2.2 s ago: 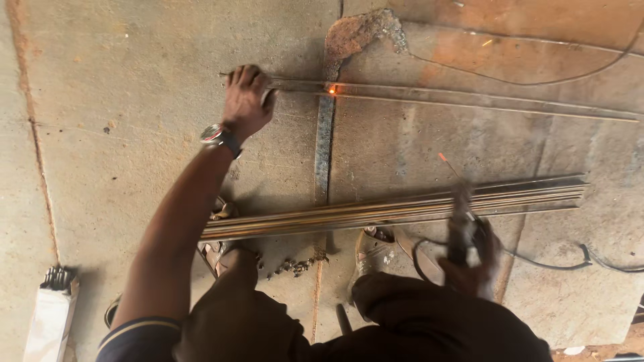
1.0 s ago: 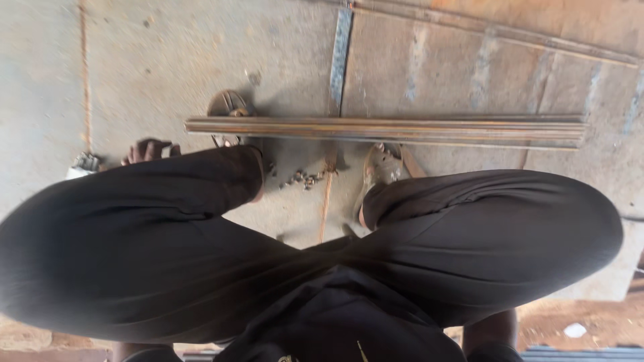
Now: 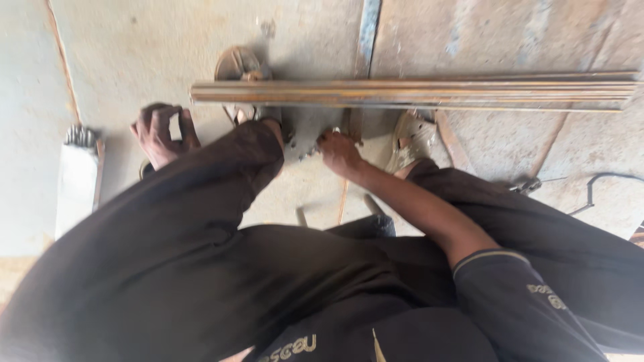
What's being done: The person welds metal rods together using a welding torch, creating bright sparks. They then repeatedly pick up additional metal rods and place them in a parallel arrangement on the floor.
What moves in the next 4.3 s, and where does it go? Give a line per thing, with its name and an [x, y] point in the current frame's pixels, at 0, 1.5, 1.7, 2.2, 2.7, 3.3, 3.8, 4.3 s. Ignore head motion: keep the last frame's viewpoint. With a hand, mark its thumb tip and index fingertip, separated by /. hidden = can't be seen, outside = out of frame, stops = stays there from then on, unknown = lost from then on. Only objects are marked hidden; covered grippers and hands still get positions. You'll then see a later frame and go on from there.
long thin metal rod: hidden hidden hidden hidden hidden [396, 60] [434, 28] outside
left hand: [186, 106]/[179, 102] [194, 118]/[200, 108] [195, 118]/[198, 110] [192, 117]/[198, 108] [184, 110]/[193, 110] [152, 65]/[155, 64] [219, 44]/[215, 41] outside
right hand: [328, 149]/[320, 143] outside outside outside outside [487, 54]/[481, 52] [481, 23]/[490, 24] outside

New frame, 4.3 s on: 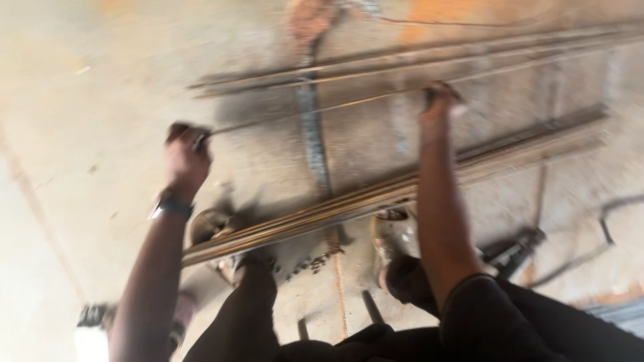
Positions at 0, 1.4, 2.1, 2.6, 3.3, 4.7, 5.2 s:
long thin metal rod: [392, 95] [390, 77] [376, 79] [382, 79] stops
small metal spacer piece: hidden hidden hidden hidden hidden [305, 161] [319, 95]
left hand: [207, 137]/[208, 129] [209, 107]/[187, 76] [211, 105]/[183, 72] [208, 103]/[179, 70] [174, 155]/[126, 135] [210, 231]/[206, 218] [202, 239]/[200, 237]
right hand: [437, 73]/[445, 74] [435, 57]/[440, 63] [432, 57]/[440, 59] [433, 59]/[437, 62] [312, 189]/[315, 179] [315, 161]/[314, 151] [323, 87]/[322, 78]

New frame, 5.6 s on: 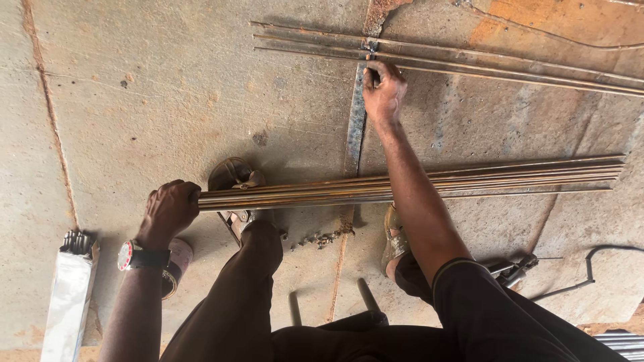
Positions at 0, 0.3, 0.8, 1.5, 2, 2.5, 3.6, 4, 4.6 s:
long thin metal rod: hidden hidden hidden [415, 148] [448, 111] [459, 95] [434, 77] [438, 77] [442, 76]
left hand: [196, 192]/[199, 194] [195, 194]/[199, 197] [182, 198]/[191, 196] [188, 158]/[189, 154] [218, 122]/[220, 115] [253, 85]/[258, 75] [258, 52]/[241, 7] [257, 51]/[239, 4] [256, 50]/outside
right hand: [366, 60]/[366, 54] [365, 63]/[364, 56] [438, 105]/[443, 102] [471, 139]/[470, 141] [482, 101]/[481, 101] [496, 81]/[503, 82] [490, 69]/[499, 71] [488, 66]/[496, 71] [490, 73]/[494, 75]

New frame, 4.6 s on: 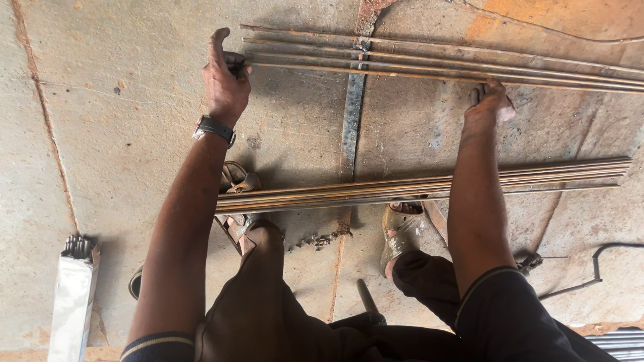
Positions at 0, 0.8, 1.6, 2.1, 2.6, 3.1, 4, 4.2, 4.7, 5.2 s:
long thin metal rod: hidden hidden hidden hidden hidden hidden [397, 161] [394, 157] [427, 127] [448, 101]
small metal spacer piece: hidden hidden hidden [364, 103] [361, 77] [359, 75] hidden hidden [358, 74] [358, 74]
left hand: [249, 54]/outside [178, 140]/[139, 118] [190, 152]/[169, 130] [197, 196]/[199, 189] [198, 193]/[202, 194] [193, 195]/[196, 194] [189, 166]/[190, 164] [180, 168]/[180, 165] [221, 149]/[219, 147] [255, 101]/[250, 92]
right hand: [492, 70]/[496, 72] [291, 244]/[285, 233] [319, 194]/[314, 201] [370, 95]/[370, 88] [362, 67]/[362, 59] [358, 72]/[356, 63] [473, 138]/[475, 143] [467, 146]/[472, 148] [487, 110]/[488, 110] [505, 81]/[502, 79]

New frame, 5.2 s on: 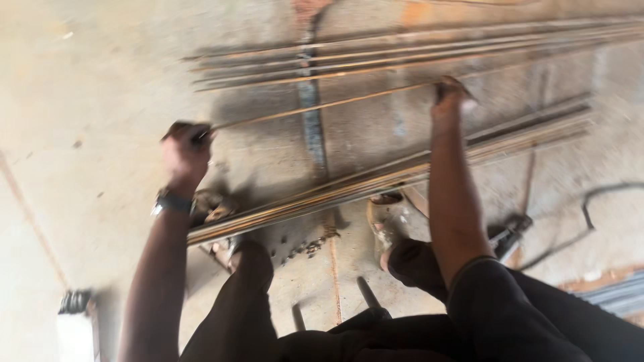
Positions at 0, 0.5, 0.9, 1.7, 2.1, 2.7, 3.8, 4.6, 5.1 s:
long thin metal rod: [402, 89] [391, 76] [381, 78] stops
small metal spacer piece: hidden hidden hidden hidden hidden hidden [300, 139] [314, 89] [309, 89]
left hand: [217, 127]/[210, 120] [209, 98]/[183, 64] [207, 98]/[171, 53] [201, 103]/[160, 57] [159, 197]/[109, 186] [155, 214]/[117, 203] [177, 223]/[161, 207] [189, 232]/[189, 227] [184, 229]/[184, 228]
right hand: [456, 58]/[453, 57] [441, 54]/[448, 53] [440, 53]/[446, 51] [432, 57]/[436, 54] [308, 248]/[285, 240] [288, 215]/[281, 213] [306, 138]/[305, 126] [318, 83]/[313, 75] [324, 81]/[318, 75]

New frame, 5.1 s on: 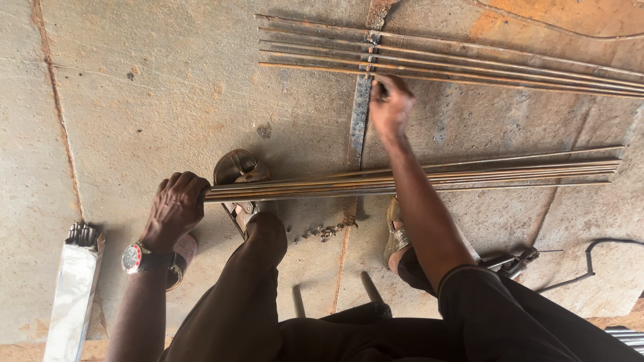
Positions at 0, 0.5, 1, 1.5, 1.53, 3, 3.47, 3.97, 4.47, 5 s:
long thin metal rod: hidden [410, 161] [422, 140] [437, 116] [438, 115] [436, 89] [445, 89] [443, 88] stops
left hand: [206, 188]/[206, 187] [199, 162]/[199, 156] [214, 162]/[209, 158] [241, 125]/[239, 121] [244, 122]/[242, 117] [266, 71]/[245, 26] [266, 70]/[243, 27] [259, 74]/[234, 24] [184, 133]/[130, 103] [180, 147]/[130, 126]
right hand: [378, 74]/[374, 66] [465, 144]/[472, 154] [479, 126]/[482, 127] [492, 107]/[495, 110] [494, 104]/[497, 107] [495, 77]/[504, 84] [496, 82]/[508, 96] [501, 83]/[502, 87] [313, 213]/[309, 204] [295, 233]/[290, 223]

